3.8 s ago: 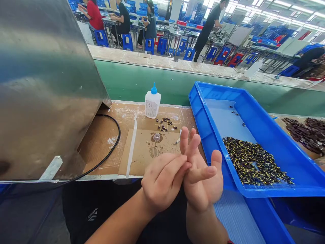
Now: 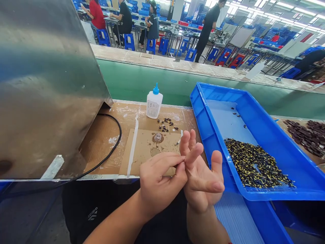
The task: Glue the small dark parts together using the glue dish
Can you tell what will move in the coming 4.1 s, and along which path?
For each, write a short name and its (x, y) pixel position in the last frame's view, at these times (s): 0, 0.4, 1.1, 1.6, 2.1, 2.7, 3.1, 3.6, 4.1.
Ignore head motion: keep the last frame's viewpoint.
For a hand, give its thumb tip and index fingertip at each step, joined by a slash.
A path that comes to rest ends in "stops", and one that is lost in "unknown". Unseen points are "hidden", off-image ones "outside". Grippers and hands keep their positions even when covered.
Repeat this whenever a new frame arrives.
left hand: (179, 162)/(186, 163) (178, 162)/(184, 163) (180, 165)/(186, 161) (178, 161)/(183, 165) (175, 161)/(181, 166) (177, 161)/(184, 164) (175, 160)/(181, 165) (173, 160)/(180, 166) (172, 160)/(178, 165)
right hand: (216, 150)/(191, 130) (211, 153)/(186, 130) (207, 149)/(186, 133) (240, 162)/(205, 131) (218, 154)/(190, 128) (232, 154)/(199, 130) (226, 154)/(199, 130) (212, 151)/(185, 129) (207, 148)/(182, 131)

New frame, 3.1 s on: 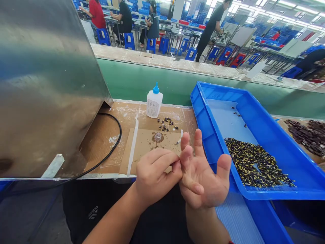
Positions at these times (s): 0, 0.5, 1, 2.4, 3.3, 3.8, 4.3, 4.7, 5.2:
right hand: (226, 154)/(199, 130) (211, 151)/(185, 129) (207, 147)/(182, 130) (228, 151)/(199, 130) (199, 147)/(184, 129) (205, 149)/(188, 131) (213, 150)/(191, 131) (207, 151)/(189, 131) (227, 152)/(198, 131)

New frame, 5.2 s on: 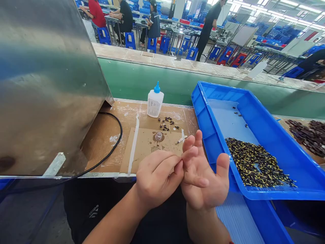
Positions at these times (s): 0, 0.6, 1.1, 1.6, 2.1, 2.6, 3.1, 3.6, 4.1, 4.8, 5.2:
left hand: (177, 160)/(182, 163) (172, 159)/(179, 166) (171, 160)/(177, 164) (175, 162)/(182, 162) (177, 162)/(183, 162) (177, 162)/(181, 161) (176, 161)/(180, 161) (175, 161)/(179, 161) (174, 160)/(178, 160) (142, 141)/(141, 147) (129, 142)/(131, 142)
right hand: (228, 152)/(199, 131) (217, 147)/(189, 131) (209, 146)/(186, 130) (210, 148)/(186, 129) (211, 149)/(188, 129) (211, 148)/(189, 131) (210, 148)/(185, 130) (212, 148)/(187, 130) (211, 148)/(187, 132) (210, 146)/(189, 132) (223, 133)/(205, 128)

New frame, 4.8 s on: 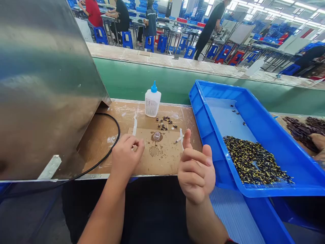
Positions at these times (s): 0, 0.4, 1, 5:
left hand: (140, 141)/(138, 147) (127, 142)/(129, 143) (142, 155)/(145, 148) unknown
right hand: (207, 145)/(186, 131) (220, 132)/(202, 127) (176, 129)/(170, 127) unknown

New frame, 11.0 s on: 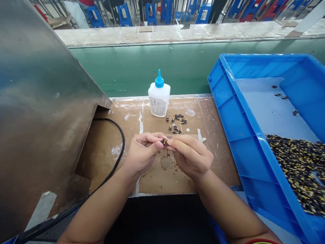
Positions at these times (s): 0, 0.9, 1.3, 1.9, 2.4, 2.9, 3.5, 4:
small dark brown oval part: (163, 141) (163, 138) (165, 136) (163, 137) (162, 139) (164, 138) (147, 127) (145, 127)
small black and yellow part: (166, 143) (165, 139) (166, 139) (165, 139) (165, 141) (166, 140) (171, 139) (169, 142)
left hand: (165, 144)/(161, 144) (163, 141)/(165, 138) (160, 142)/(166, 137) (164, 143)/(160, 138) (163, 144)/(159, 142) (166, 141)/(159, 141) (148, 130)/(146, 131) (147, 129)/(146, 131)
right hand: (170, 146)/(167, 143) (169, 143)/(167, 141) (169, 141)/(167, 139) (168, 141)/(167, 140) (166, 146)/(168, 146) (166, 143)/(168, 142) (177, 139)/(172, 140) (173, 141)/(169, 142)

